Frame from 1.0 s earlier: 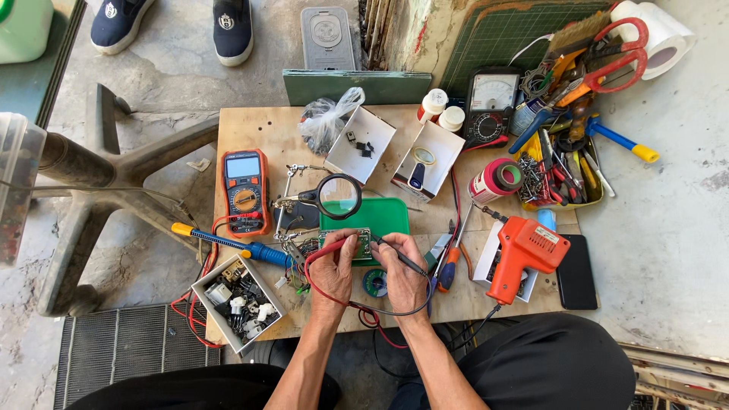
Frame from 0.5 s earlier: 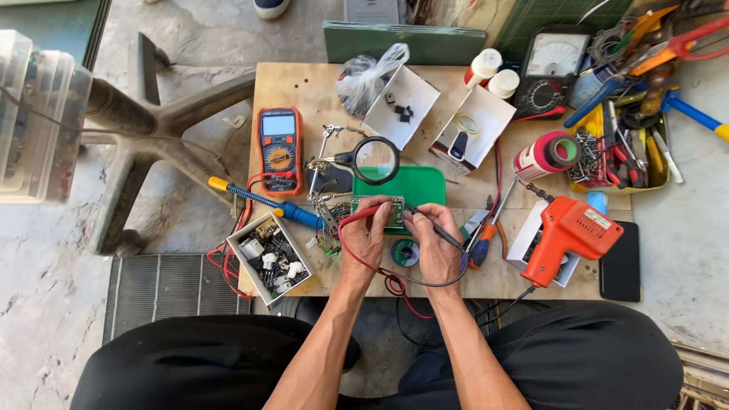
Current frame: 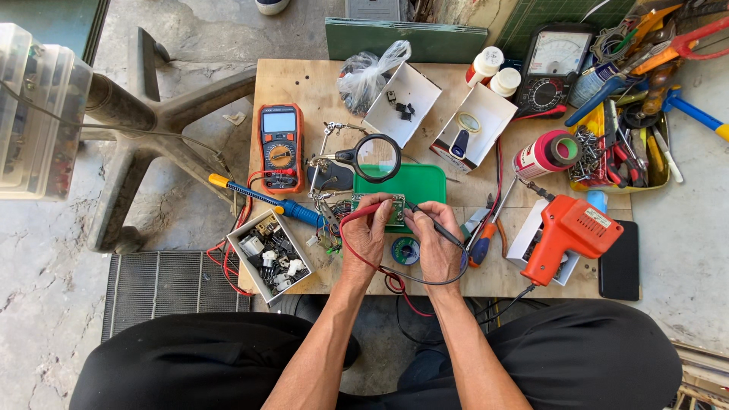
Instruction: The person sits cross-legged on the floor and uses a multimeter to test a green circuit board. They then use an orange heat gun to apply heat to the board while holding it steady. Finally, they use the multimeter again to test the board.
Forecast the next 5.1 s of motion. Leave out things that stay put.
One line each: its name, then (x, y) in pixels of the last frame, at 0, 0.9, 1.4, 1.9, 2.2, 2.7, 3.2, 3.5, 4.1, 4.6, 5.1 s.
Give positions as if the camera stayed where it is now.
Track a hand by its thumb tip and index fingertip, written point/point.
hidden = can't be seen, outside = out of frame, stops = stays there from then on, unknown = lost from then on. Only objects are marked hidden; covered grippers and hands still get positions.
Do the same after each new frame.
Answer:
red multimeter probe: (361, 212) (362, 213) (359, 214) (379, 229) (378, 269) (389, 261) (426, 267) (456, 245) (443, 227) (429, 217) (427, 216)
black multimeter probe: (443, 231) (441, 234) (435, 234) (439, 243) (403, 281) (415, 285) (347, 249) (339, 227) (367, 209) stops
left hand: (388, 201)/(390, 194) (389, 201)/(390, 193) (386, 201)/(390, 196) (399, 218)/(402, 208) (393, 278)/(397, 278) (394, 265)/(388, 224) (368, 231)/(374, 217) (371, 213)/(384, 206) (392, 201)/(393, 193) (395, 198)/(396, 191) (396, 198)/(398, 190)
right hand: (416, 213)/(418, 206) (417, 216)/(419, 209) (416, 218)/(416, 210) (419, 222)/(421, 213) (396, 288)/(376, 259) (395, 269)/(385, 254) (417, 262)/(413, 239) (440, 224)/(436, 217) (431, 218)/(435, 211) (425, 210)/(425, 205) (424, 211)/(424, 206)

